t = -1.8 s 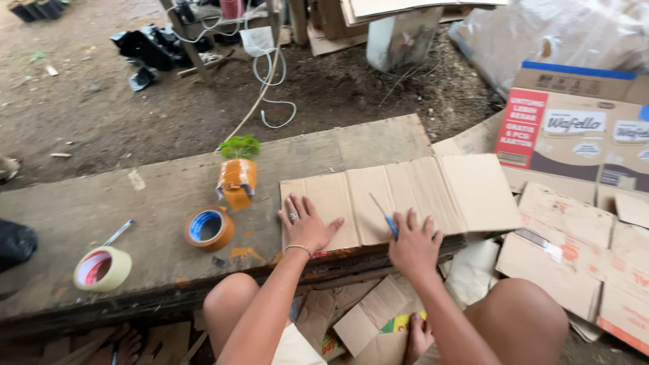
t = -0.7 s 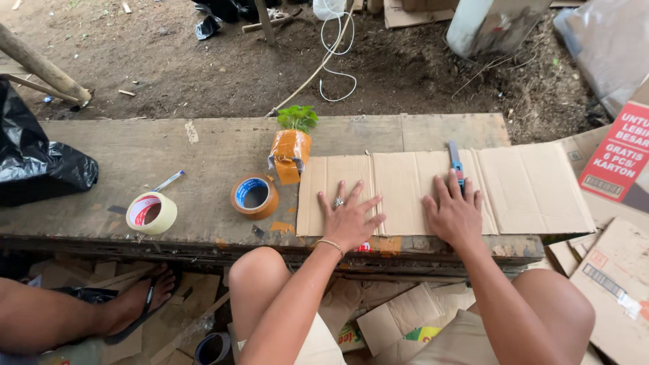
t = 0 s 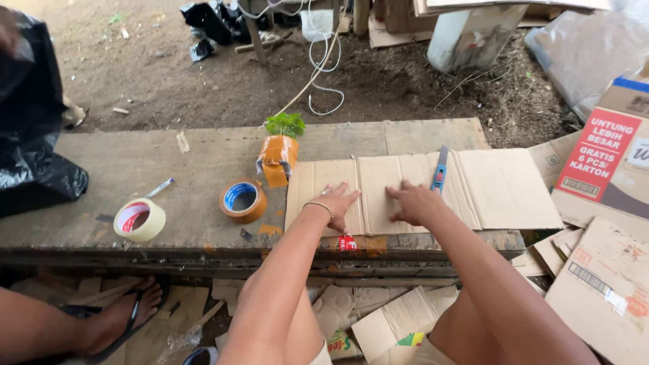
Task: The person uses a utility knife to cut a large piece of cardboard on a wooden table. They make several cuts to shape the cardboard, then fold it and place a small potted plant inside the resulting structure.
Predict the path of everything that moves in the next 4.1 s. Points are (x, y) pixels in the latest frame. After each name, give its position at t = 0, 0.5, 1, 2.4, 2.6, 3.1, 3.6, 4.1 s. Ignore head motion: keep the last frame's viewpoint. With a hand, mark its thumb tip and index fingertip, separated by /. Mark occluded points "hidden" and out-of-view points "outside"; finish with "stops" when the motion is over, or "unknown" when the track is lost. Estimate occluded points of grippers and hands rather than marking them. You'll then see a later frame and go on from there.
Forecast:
small plant in orange-taped pot: (279, 152) (279, 152) (279, 152) (367, 196) (375, 199) (382, 199) stops
left hand: (346, 233)/(362, 188) (346, 226)/(339, 187) (313, 154)/(313, 156) (349, 186)/(357, 202) (353, 190)/(351, 187) (316, 211)/(288, 190) (349, 181)/(354, 182) (348, 181)/(375, 180)
right hand: (389, 219)/(385, 185) (365, 218)/(356, 202) (370, 223)/(364, 202) (378, 185)/(376, 195) (379, 184)/(382, 192) (386, 182)/(390, 193) (388, 187)/(384, 198) (392, 190)/(388, 201)

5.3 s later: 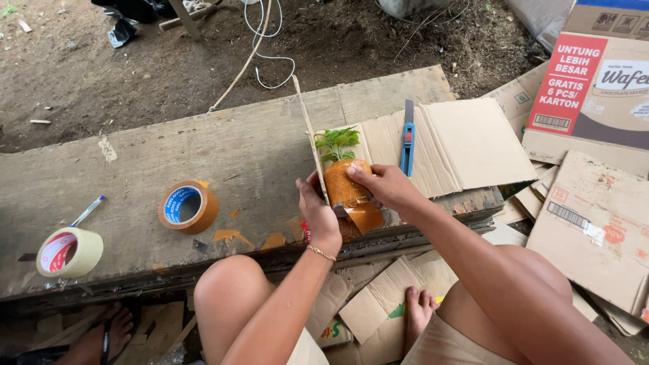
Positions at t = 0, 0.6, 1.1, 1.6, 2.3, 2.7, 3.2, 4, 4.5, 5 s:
long creased cardboard strip: (390, 152) (380, 148) (377, 150) (378, 153) (379, 140) (382, 140) (381, 141) (393, 155) (379, 146) (380, 148)
small plant in orange-taped pot: (348, 179) (328, 170) (326, 169) (331, 170) (348, 165) (344, 161) (348, 164) (351, 164) (339, 166) (340, 167)
left hand: (299, 177)/(322, 163) (324, 171)/(319, 163) (322, 171)/(320, 162) (328, 174)/(315, 155) (345, 175)/(313, 148) (329, 162)/(312, 145) (338, 167)/(315, 143) (347, 166)/(327, 145) (339, 166)/(321, 147) (327, 164)/(328, 155)
right hand: (350, 170)/(355, 180) (336, 152)/(336, 175) (341, 150)/(349, 141) (344, 161)/(352, 150) (349, 154)/(356, 137) (338, 170)/(359, 139) (341, 165)/(361, 138) (358, 158)/(365, 142) (348, 156)/(355, 141) (367, 145)/(354, 145)

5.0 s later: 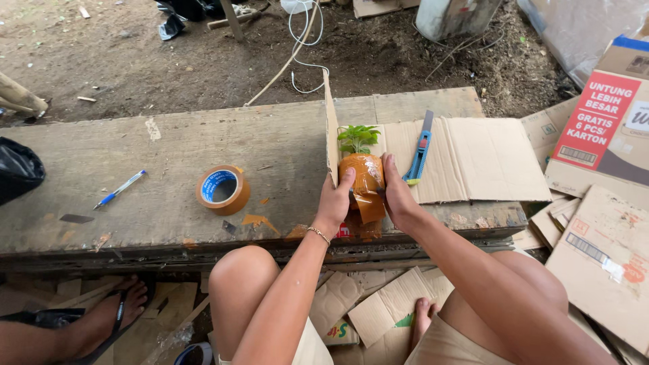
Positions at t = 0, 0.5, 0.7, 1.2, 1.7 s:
left hand: (351, 169)/(352, 161) (360, 172)/(332, 151) (357, 174)/(333, 151) (352, 174)/(346, 171) (345, 173)/(340, 168)
right hand: (392, 155)/(378, 155) (387, 159)/(365, 160) (381, 160)/(381, 155) (392, 149)/(391, 154) (413, 170)/(432, 167)

